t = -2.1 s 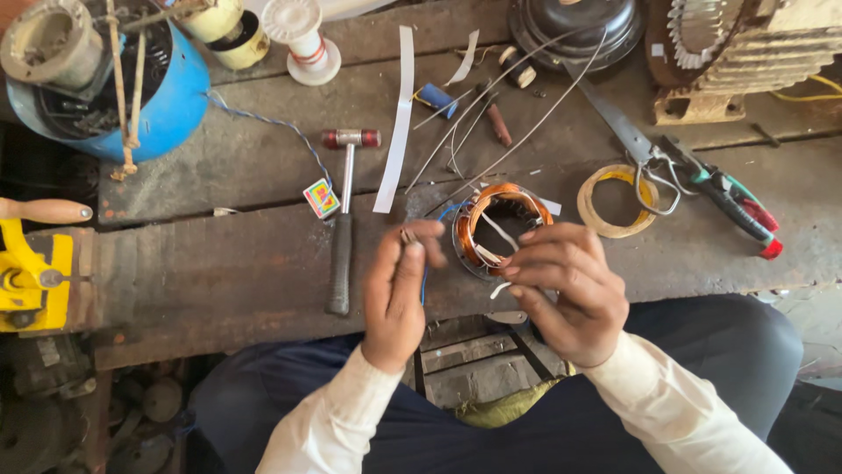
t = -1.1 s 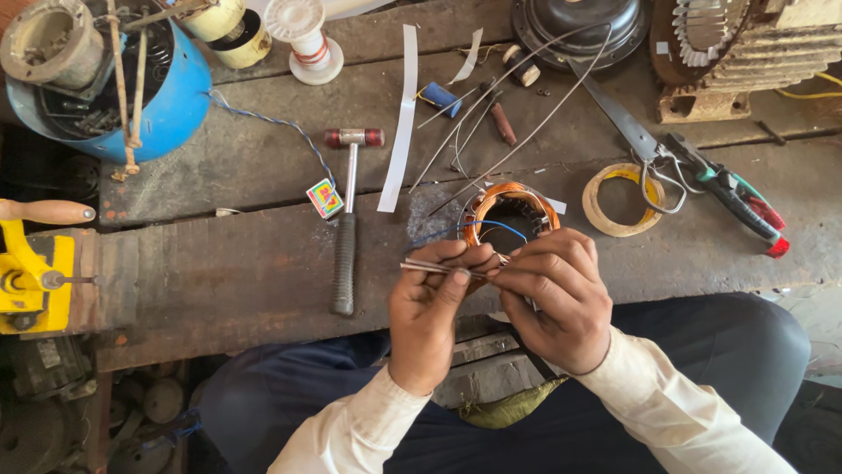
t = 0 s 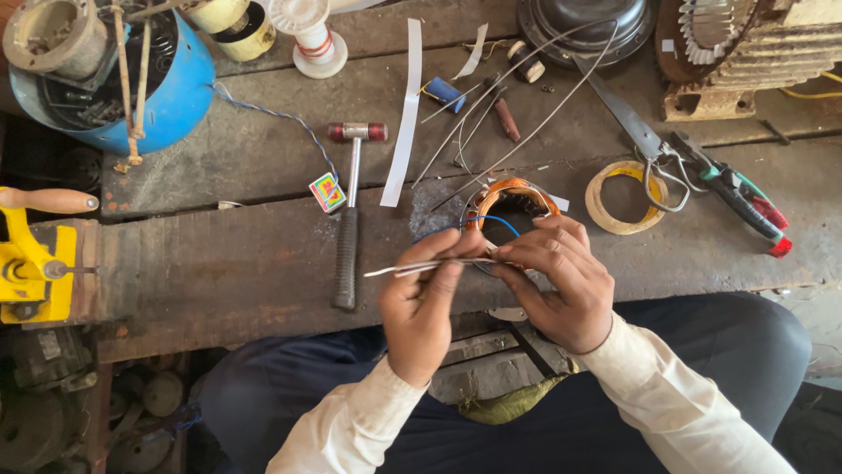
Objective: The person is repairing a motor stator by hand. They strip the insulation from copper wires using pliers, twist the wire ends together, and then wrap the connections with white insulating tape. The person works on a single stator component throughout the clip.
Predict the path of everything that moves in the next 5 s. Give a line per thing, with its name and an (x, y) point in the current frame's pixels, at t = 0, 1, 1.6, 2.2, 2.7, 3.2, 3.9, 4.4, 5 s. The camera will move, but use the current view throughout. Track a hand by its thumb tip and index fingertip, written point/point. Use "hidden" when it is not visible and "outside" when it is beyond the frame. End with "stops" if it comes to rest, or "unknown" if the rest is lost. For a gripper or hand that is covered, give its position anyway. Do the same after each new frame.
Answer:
thin brown insulating sleeve: (441, 263) (534, 295) (530, 305) (531, 291) (535, 288) (558, 269) (556, 272) (547, 276) (530, 268)
thin brown insulating sleeve: (414, 271) hidden (530, 451) outside (520, 369) (505, 279) (505, 304) stops
left hand: (452, 266)/(453, 236) (532, 397)/(546, 376) (558, 401)/(544, 386) (576, 439)/(562, 424) (524, 347)/(531, 319) (511, 257)/(523, 241) (518, 275)/(524, 262) (515, 276)/(518, 263) (501, 273)/(517, 258)
right hand: (496, 268)/(510, 254) (527, 344)/(550, 337) (531, 367)/(553, 347) (528, 324)/(538, 327) (540, 326)/(552, 332) (599, 289)/(608, 277) (602, 286)/(610, 275) (534, 324)/(546, 313) (525, 280)/(535, 264)

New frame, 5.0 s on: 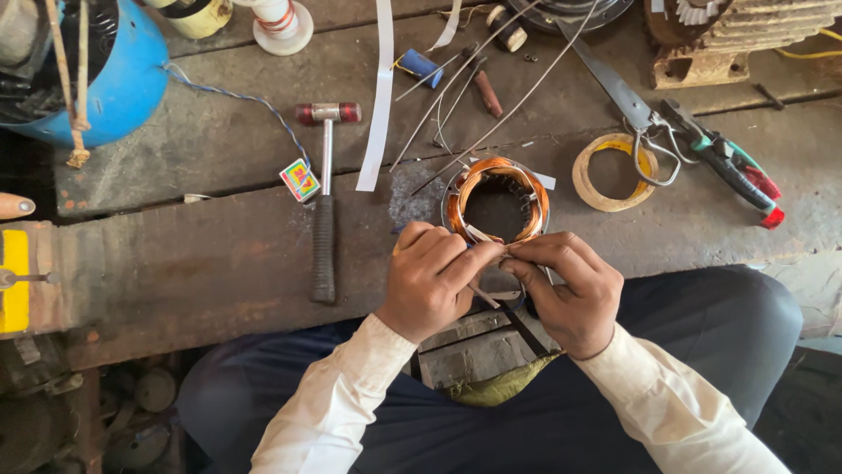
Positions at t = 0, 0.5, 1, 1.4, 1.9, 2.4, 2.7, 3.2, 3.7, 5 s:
thin brown insulating sleeve: (513, 252) (512, 246) (519, 242) (516, 242) (516, 243) (515, 246) (519, 246) (520, 249) (500, 206) (485, 175)
thin brown insulating sleeve: (485, 296) (486, 293) (480, 293) (481, 293) (480, 297) (478, 294) (472, 281) (466, 282) hidden (446, 251)
blue lead wire: hidden hidden hidden hidden hidden hidden (429, 222) (418, 226) (469, 250) (476, 257)
left hand: (483, 257)/(498, 241) (472, 254)/(493, 239) (481, 253)/(491, 232) (481, 248)/(488, 232) (475, 253)/(490, 233) (482, 250)/(487, 232) (475, 243)/(480, 218) (470, 243)/(471, 225) (483, 250)/(448, 265) (464, 257)/(474, 240)
right hand: (508, 263)/(518, 247) (511, 261)/(521, 242) (531, 260)/(536, 240) (543, 259)/(541, 244) (540, 258)/(538, 240) (534, 263)/(541, 247) (543, 257)/(546, 239) (537, 262)/(541, 236) (554, 229)/(558, 222) (462, 323)/(436, 301)

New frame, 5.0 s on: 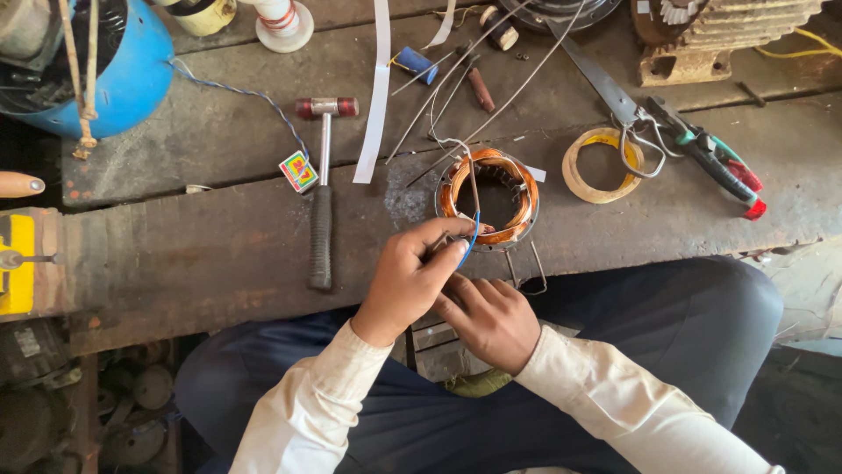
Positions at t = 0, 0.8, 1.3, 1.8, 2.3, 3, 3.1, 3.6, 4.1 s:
thin brown insulating sleeve: (443, 241) (416, 212) (367, 211) (381, 213) (394, 222) (403, 226) (393, 222) (451, 241) (509, 261)
blue lead wire: (471, 242) (496, 310) (434, 224) (439, 226) (438, 228) (350, 218) (338, 210) (493, 363) (540, 359)
left hand: (460, 246)/(470, 231) (424, 225)/(451, 218) (376, 214)/(376, 194) (386, 215)/(390, 197) (422, 230)/(413, 211) (432, 240)/(427, 216) (419, 231)/(408, 205) (502, 343)/(517, 316) (542, 384)/(566, 370)
right hand: (458, 313)/(433, 291) (463, 325)/(465, 287) (454, 234)/(458, 220) (457, 233)/(462, 219) (446, 241)/(453, 219) (447, 243)/(455, 207) (451, 240)/(457, 205) (488, 302)/(504, 288) (495, 276)/(514, 273)

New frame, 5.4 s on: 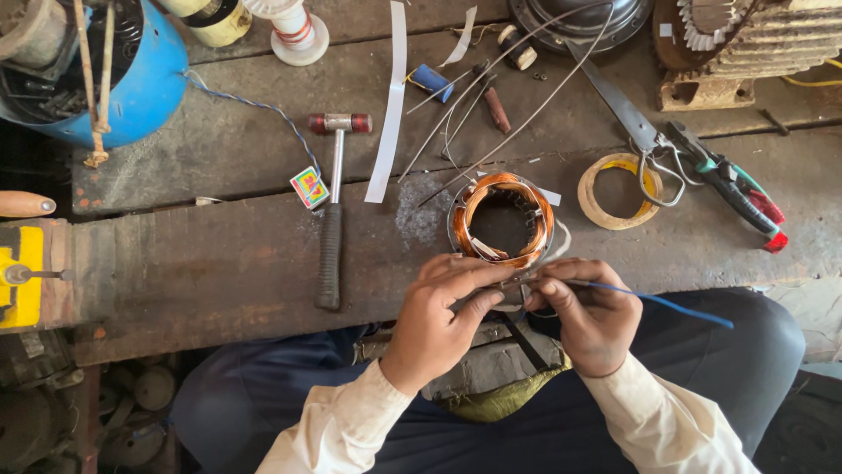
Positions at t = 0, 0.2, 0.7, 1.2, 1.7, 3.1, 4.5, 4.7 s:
thin brown insulating sleeve: hidden hidden hidden hidden hidden (476, 283) (477, 273) (481, 264)
thin brown insulating sleeve: (521, 279) (522, 276) (523, 273) hidden hidden (506, 288) (490, 272) (489, 267)
blue lead wire: (658, 302) (652, 289) (625, 267) hidden hidden hidden hidden hidden
left hand: (501, 299)/(507, 269) (505, 298)/(506, 272) (492, 281)/(494, 270) (484, 278)/(486, 269) (505, 294)/(493, 276) (497, 289)/(480, 273) (470, 271)/(459, 253) (467, 278)/(449, 269)
right hand: (550, 284)/(552, 273) (545, 282)/(543, 271) (564, 265)/(576, 237) (504, 288)/(510, 264) (510, 279)/(504, 269) (538, 301)/(524, 285) (522, 283)/(519, 269) (517, 282)/(520, 268)

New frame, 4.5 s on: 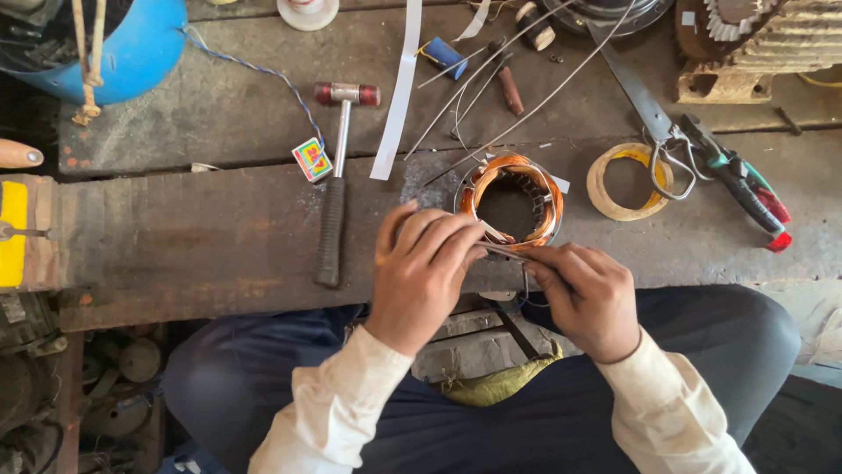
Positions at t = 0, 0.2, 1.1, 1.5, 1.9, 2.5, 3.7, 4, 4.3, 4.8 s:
thin brown insulating sleeve: (503, 249) (502, 242) (482, 264) (486, 262) (484, 262) (474, 259) (472, 264) (474, 268) (426, 259) (466, 257)
thin brown insulating sleeve: (501, 253) (500, 248) (478, 267) (482, 265) (479, 265) (470, 261) (470, 267) (470, 269) (421, 259) (462, 261)
blue lead wire: hidden hidden hidden (520, 334) (516, 334) (491, 331) (476, 350) (464, 336) (396, 322) (471, 334)
left hand: (482, 250)/(472, 232) (478, 258)/(459, 248) (470, 236)/(476, 236) (475, 241)/(477, 232) (474, 241)/(480, 237) (469, 236)/(471, 246) (467, 243)/(471, 248) (473, 252)/(475, 252) (438, 242)/(437, 240) (457, 236)/(460, 234)
right hand: (532, 266)/(531, 251) (528, 264)/(532, 250) (493, 300)/(480, 302) (502, 291)/(487, 300) (497, 294)/(481, 301) (491, 311)/(472, 326) (479, 381)/(467, 363) (477, 393)/(472, 382) (486, 385)/(480, 373) (525, 319)/(511, 304)

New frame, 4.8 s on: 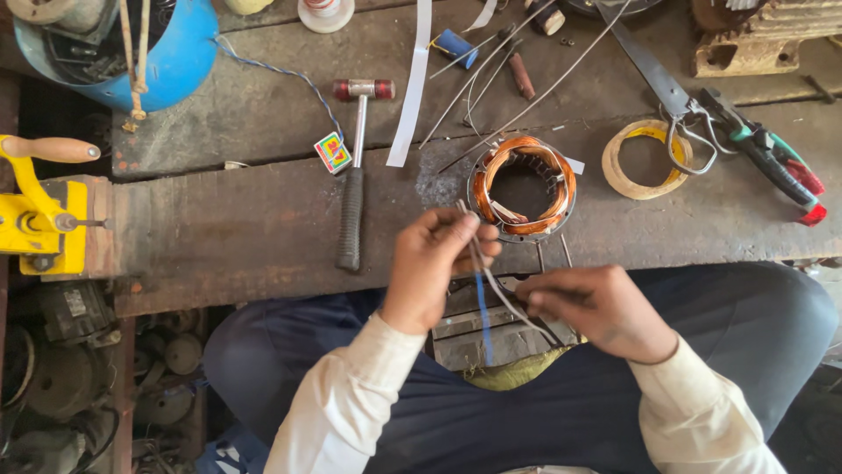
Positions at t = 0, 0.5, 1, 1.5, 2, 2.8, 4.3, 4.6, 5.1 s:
thin brown insulating sleeve: (475, 240) (539, 235) (583, 212) (606, 191) (592, 200) (605, 204) (602, 213) stops
thin brown insulating sleeve: (471, 244) (538, 239) (582, 216) (606, 194) (591, 204) (604, 206) (601, 217) stops
blue lead wire: (483, 316) hidden hidden hidden (677, 200) stops
left hand: (466, 219)/(470, 218) (520, 260)/(521, 260) (510, 238)/(502, 227) (523, 244)/(516, 228) (513, 236)/(526, 186) (525, 235)/(530, 214) (523, 243)/(531, 212) (524, 225)/(531, 214) (531, 232)/(535, 216)
right hand: (537, 302)/(524, 287) (590, 247)/(581, 228) (629, 211)/(623, 194) (652, 190)/(645, 176) (674, 189)/(659, 156) (663, 177)/(668, 155) (755, 141)/(765, 136) (680, 130)/(694, 103) (693, 137)/(702, 82)

